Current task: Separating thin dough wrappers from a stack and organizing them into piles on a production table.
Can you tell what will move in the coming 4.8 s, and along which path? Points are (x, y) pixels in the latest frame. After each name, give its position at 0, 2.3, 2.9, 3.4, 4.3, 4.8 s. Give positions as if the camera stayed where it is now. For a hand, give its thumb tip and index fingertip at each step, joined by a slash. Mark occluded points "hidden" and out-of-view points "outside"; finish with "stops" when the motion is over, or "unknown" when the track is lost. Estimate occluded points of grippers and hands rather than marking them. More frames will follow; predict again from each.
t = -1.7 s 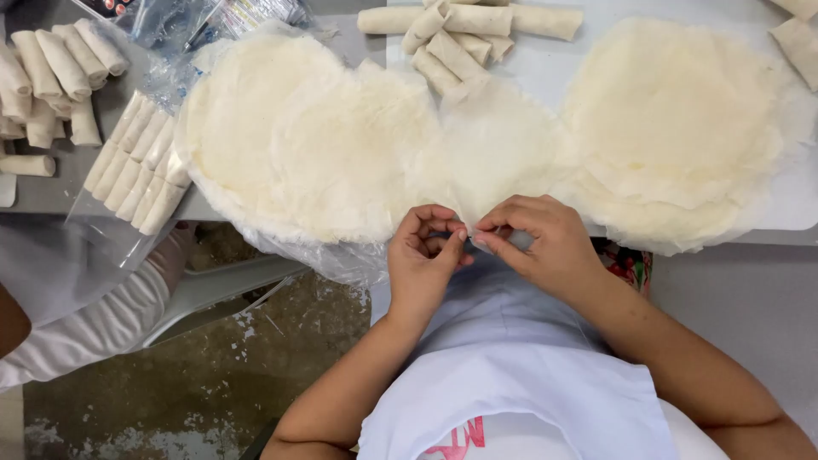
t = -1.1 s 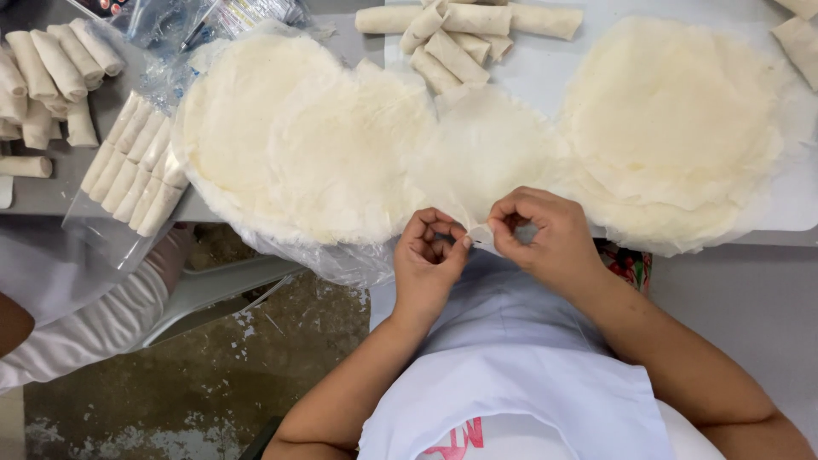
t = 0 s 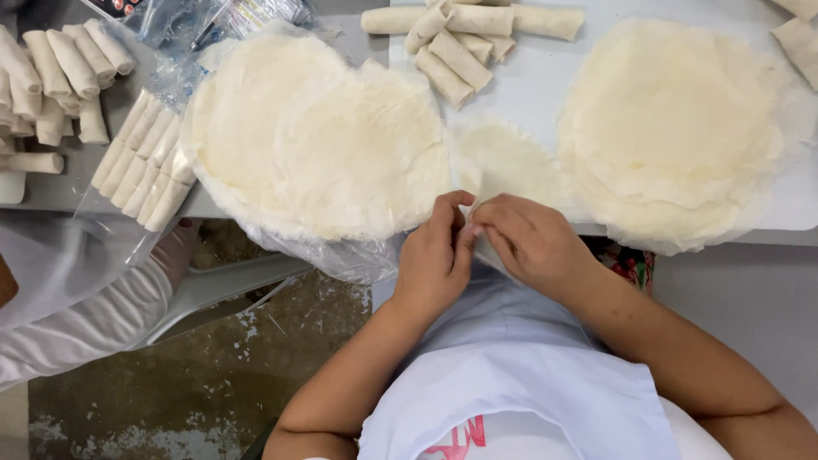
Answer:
thin dough wrapper: (504, 172) (679, 125) stops
small stack of dough wrappers: (363, 153) (363, 151) (498, 164) (517, 160) (505, 240) (546, 221)
left hand: (468, 230)/(469, 203) (319, 157)/(272, 134) (442, 191)/(445, 174) (433, 227)/(435, 193) (446, 227)/(471, 180) (483, 183)/(481, 179)
right hand: (477, 216)/(465, 223) (764, 96)/outside (560, 143)/(597, 94) (475, 189)/(495, 202) (525, 212)/(521, 181) (697, 120)/(715, 144)

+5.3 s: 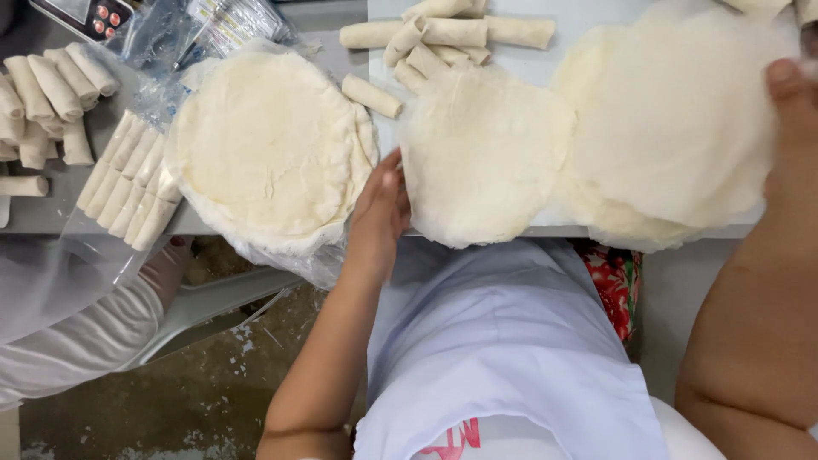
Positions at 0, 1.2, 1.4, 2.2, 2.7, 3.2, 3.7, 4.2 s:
small stack of dough wrappers: (486, 156) (489, 188) (483, 207) (505, 235) (482, 147) (475, 142) (477, 154) (482, 173)
thin dough wrapper: (677, 121) (649, 136) (649, 136) (649, 136) (649, 136) hidden hidden hidden
thin dough wrapper: hidden hidden hidden hidden (759, 124) (646, 123) stops
left hand: (385, 177)/(402, 154) (433, 240)/(437, 188) (425, 242)/(438, 172) (465, 206)/(479, 189) (441, 129)/(429, 141) (397, 218)/(416, 199) (452, 213)/(437, 192) (430, 226)/(434, 188)
right hand: (776, 67)/(802, 54) (474, 213)/(460, 208) (500, 190)/(485, 182) (483, 199)/(507, 167) outside/(796, 28) (460, 270)/(468, 204) (494, 183)/(494, 185) (491, 196)/(475, 188)

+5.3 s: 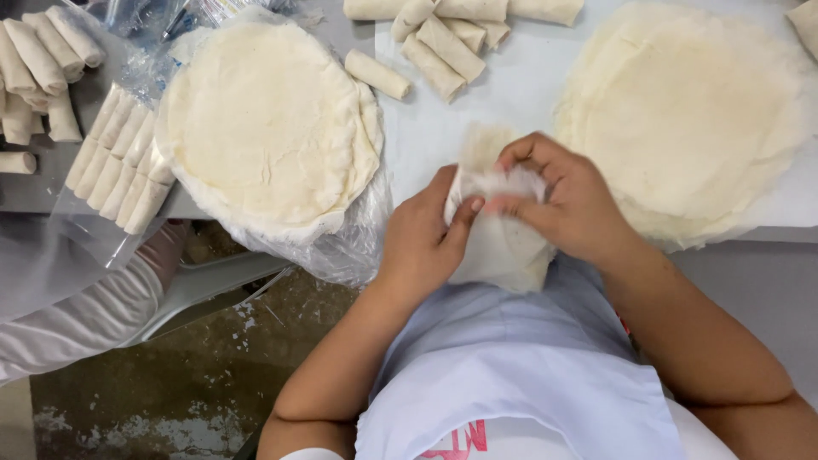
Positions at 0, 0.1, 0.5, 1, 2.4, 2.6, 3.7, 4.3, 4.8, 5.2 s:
small stack of dough wrappers: (501, 217) (510, 216) (533, 227) (469, 123) (517, 123) (513, 125) (473, 178) (569, 244) (683, 119) (683, 119)
thin dough wrapper: hidden hidden hidden (793, 167) (687, 115) (687, 115) (687, 115) hidden hidden hidden
left hand: (475, 202)/(468, 177) (457, 201)/(469, 174) (485, 179)/(507, 168) (443, 122)/(407, 72) (436, 171)/(432, 151) (437, 186)/(446, 149) (387, 149)/(401, 187) (543, 243)/(563, 233) (236, 162)/(195, 151) (220, 159)/(188, 161)
right hand: (490, 207)/(504, 172) (510, 204)/(514, 184) (576, 153)/(587, 138) (788, 88)/outside (458, 166)/(471, 169) (449, 178)/(469, 150) (576, 101)/(608, 131) (604, 232)/(612, 147) (592, 101)/(623, 78) (315, 193)/(295, 139)

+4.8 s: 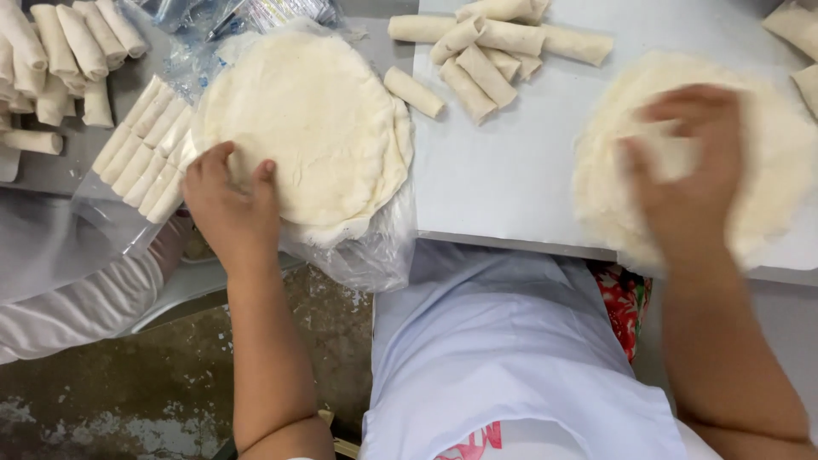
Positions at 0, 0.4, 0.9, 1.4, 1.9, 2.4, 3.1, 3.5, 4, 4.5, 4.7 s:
small stack of dough wrappers: (300, 128) (295, 129) (292, 126) (473, 125) (506, 185) (495, 167) (513, 155) (576, 153) (470, 166) (476, 188) (464, 202)
thin dough wrapper: hidden hidden hidden hidden hidden (755, 117) (718, 166) stops
left hand: (266, 161)/(230, 147) (249, 157)/(218, 156) (253, 175)/(223, 145) (430, 204)/(426, 156) (458, 214)/(464, 159) (444, 234)/(426, 181) (443, 200)/(433, 178) (437, 223)/(430, 181) (468, 254)/(454, 209) (451, 237)/(450, 200) (423, 228)/(417, 190)
right hand: (615, 136)/(647, 118) (341, 198)/(328, 145) (292, 147)/(296, 112) (444, 176)/(469, 168) (529, 119)/(550, 143) outside/(759, 11) (455, 199)/(475, 199) (626, 196)/(636, 251) (508, 212)/(503, 218) (478, 206)/(465, 205) (551, 157)/(551, 125)

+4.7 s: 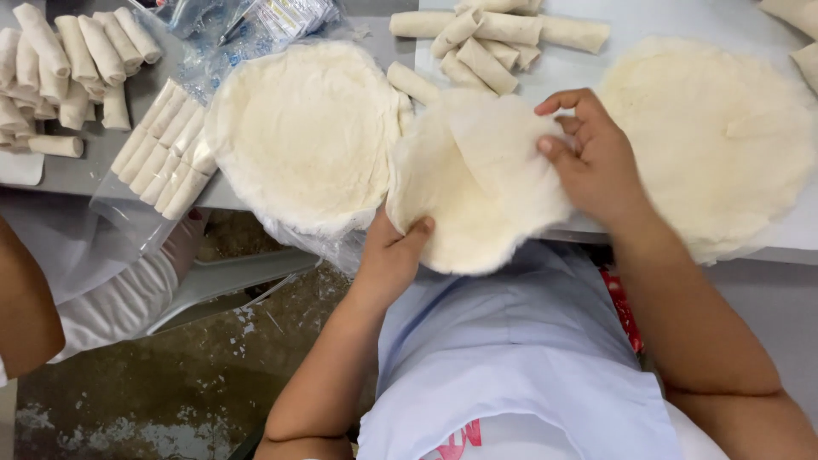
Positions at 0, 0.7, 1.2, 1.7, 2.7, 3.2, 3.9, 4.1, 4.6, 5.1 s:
small stack of dough wrappers: (467, 192) (415, 137) stops
thin dough wrapper: (509, 153) (745, 145) (515, 177) (519, 166) (504, 170) (505, 169) (522, 174) (505, 187) (507, 230) (524, 225)
left hand: (426, 217)/(419, 182) (361, 164)/(324, 100) (429, 203)/(461, 192) (480, 246)/(463, 208) (472, 241)/(461, 227) (478, 242)/(467, 226) (467, 255)/(466, 216) (448, 242)/(452, 211) (491, 237)/(473, 211) (460, 214)/(476, 201)
right hand: (550, 145)/(549, 113) (817, 86)/(785, 98) (601, 149)/(622, 117) (474, 252)/(484, 234) (506, 203)/(506, 200) (495, 218)/(500, 223) (497, 211)/(509, 222) (514, 213)/(504, 214) (498, 252)/(504, 213) (561, 180)/(584, 187)

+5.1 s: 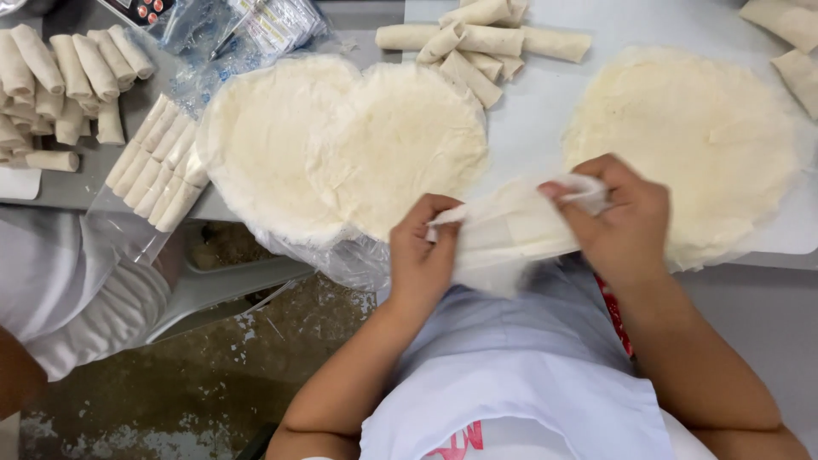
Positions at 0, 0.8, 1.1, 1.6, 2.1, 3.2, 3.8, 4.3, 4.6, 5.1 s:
small stack of dough wrappers: (397, 153) (397, 153) (397, 153) (417, 147) (485, 168) (496, 163) (500, 160) (500, 216) (502, 227) (529, 227)
thin dough wrapper: (511, 233) (527, 279) (651, 200) (687, 153) stops
left hand: (448, 222)/(462, 209) (538, 285)/(549, 233) (458, 265)/(463, 207) (361, 189)/(394, 178) (404, 215)/(418, 196) (456, 235)/(437, 205) (470, 253)/(441, 199) (435, 253)/(449, 179) (439, 219)/(442, 178) (481, 220)/(495, 184)
right hand: (546, 187)/(569, 194) (685, 178)/(768, 77) (725, 154)/(785, 99) (478, 194)/(498, 79) (491, 219)/(489, 201) (482, 246)/(484, 238) (473, 252)/(484, 211) (523, 188)/(500, 175) (542, 162)/(556, 154) (550, 155)/(563, 147)

